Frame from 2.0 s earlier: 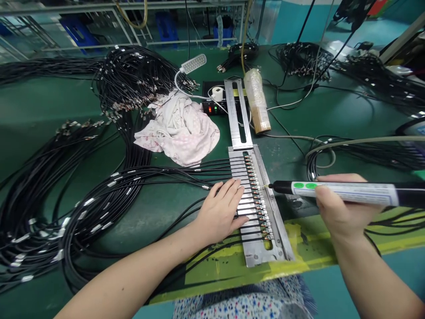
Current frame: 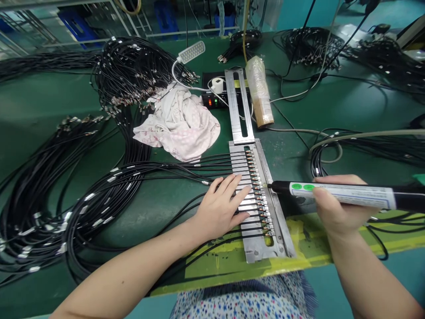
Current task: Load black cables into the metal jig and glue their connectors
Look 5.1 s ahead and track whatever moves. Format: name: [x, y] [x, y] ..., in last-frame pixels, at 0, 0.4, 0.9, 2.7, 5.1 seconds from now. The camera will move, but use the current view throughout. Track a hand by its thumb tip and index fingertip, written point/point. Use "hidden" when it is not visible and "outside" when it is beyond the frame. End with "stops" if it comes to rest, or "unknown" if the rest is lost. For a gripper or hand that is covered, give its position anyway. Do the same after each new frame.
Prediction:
left hand: [248, 212]/[248, 187] [247, 212]/[249, 190] [248, 212]/[249, 190] [248, 212]/[251, 193] [247, 212]/[252, 197]

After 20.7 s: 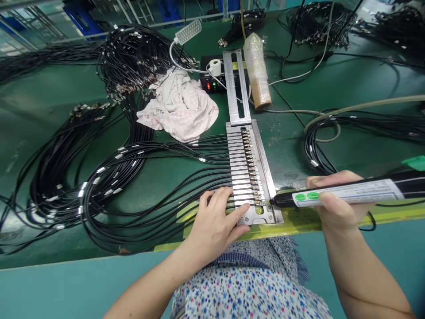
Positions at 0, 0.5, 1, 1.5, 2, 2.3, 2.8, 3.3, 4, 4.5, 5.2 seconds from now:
black glue syringe with white label and green cap: hidden [350, 193] [348, 194] [395, 173] [400, 162] [304, 153] [293, 136] [282, 119] [278, 117] stops
slotted metal jig with hinged lid: [252, 173] [252, 173] [252, 173] [252, 173] [252, 173] [252, 173] [252, 173] [252, 173] [252, 173] [253, 164] [254, 174]
left hand: [246, 225]/[247, 206] [247, 223]/[247, 206] [247, 223]/[247, 206] [245, 222]/[247, 206] [240, 175]/[244, 164] [253, 94]/[266, 86] [260, 84]/[276, 80] [266, 83]/[271, 84] [237, 84]/[236, 78] [238, 79]/[240, 74] [243, 195]/[242, 191]

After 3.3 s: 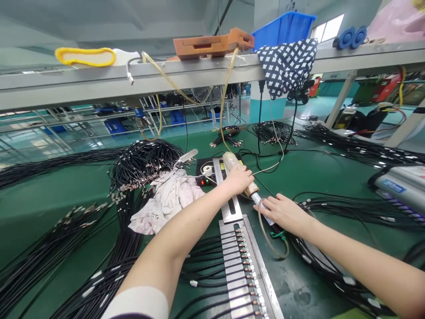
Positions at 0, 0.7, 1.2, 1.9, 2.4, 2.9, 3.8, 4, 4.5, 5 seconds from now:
slotted metal jig with hinged lid: [249, 276] [249, 276] [253, 270] [257, 282] [258, 265] [259, 272] [360, 305] [394, 262] [338, 175] [325, 173]
looped bunch of black cables with white tags: [120, 275] [120, 275] [120, 275] [120, 275] [120, 275] [120, 275] [158, 261] [192, 213] [255, 167] [253, 168]
left hand: [246, 183]/[250, 182] [223, 183]/[223, 178] [224, 185]/[225, 181] outside outside outside [140, 283]/[128, 295] [199, 224]/[189, 224] [259, 143]/[254, 144] [251, 155]/[249, 150]
right hand: [267, 210]/[255, 207] [275, 205]/[273, 214] [284, 201]/[278, 207] outside outside outside unknown

